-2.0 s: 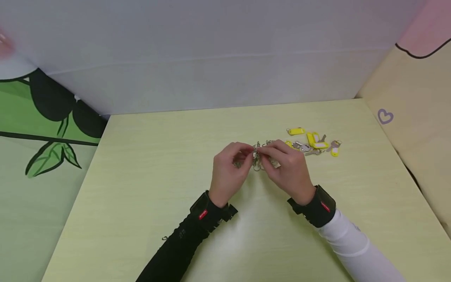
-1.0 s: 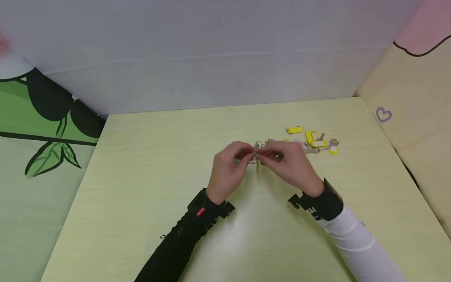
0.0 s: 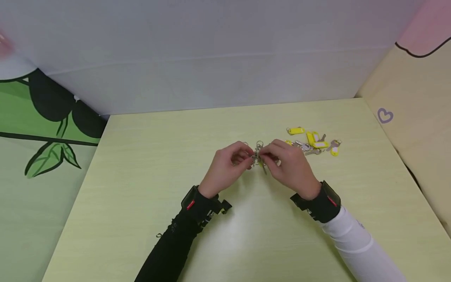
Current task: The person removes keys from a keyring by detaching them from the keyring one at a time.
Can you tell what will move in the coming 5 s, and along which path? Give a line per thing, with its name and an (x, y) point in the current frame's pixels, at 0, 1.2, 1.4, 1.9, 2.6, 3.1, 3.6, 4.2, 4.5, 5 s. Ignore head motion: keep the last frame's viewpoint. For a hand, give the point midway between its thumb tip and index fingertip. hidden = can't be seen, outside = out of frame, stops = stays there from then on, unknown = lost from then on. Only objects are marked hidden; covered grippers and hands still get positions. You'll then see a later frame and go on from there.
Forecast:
left hand: (247, 158) (246, 152) (246, 151) (243, 150) (252, 158) (255, 161) (263, 161) (257, 161) (255, 162) (260, 160)
right hand: (253, 157) (251, 160) (245, 162) (242, 164) (252, 155) (257, 155) unknown

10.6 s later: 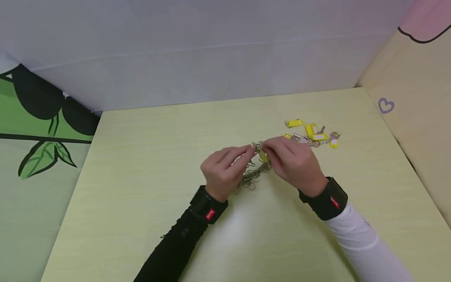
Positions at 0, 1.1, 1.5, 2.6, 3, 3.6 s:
large metal keyring with small rings and a yellow-tagged key: hidden (255, 168) (254, 170) (256, 174) (260, 175) (265, 170)

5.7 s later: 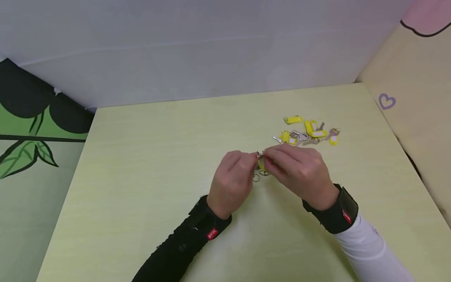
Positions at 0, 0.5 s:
right hand: (259, 154) (263, 163)

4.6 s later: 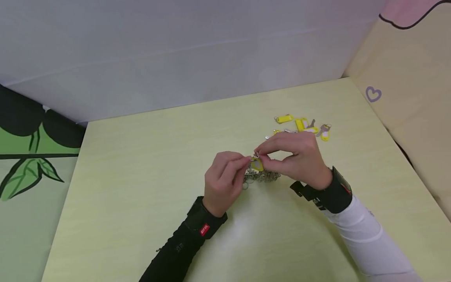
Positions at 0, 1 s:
left hand: (243, 160) (248, 170)
right hand: (254, 155) (258, 170)

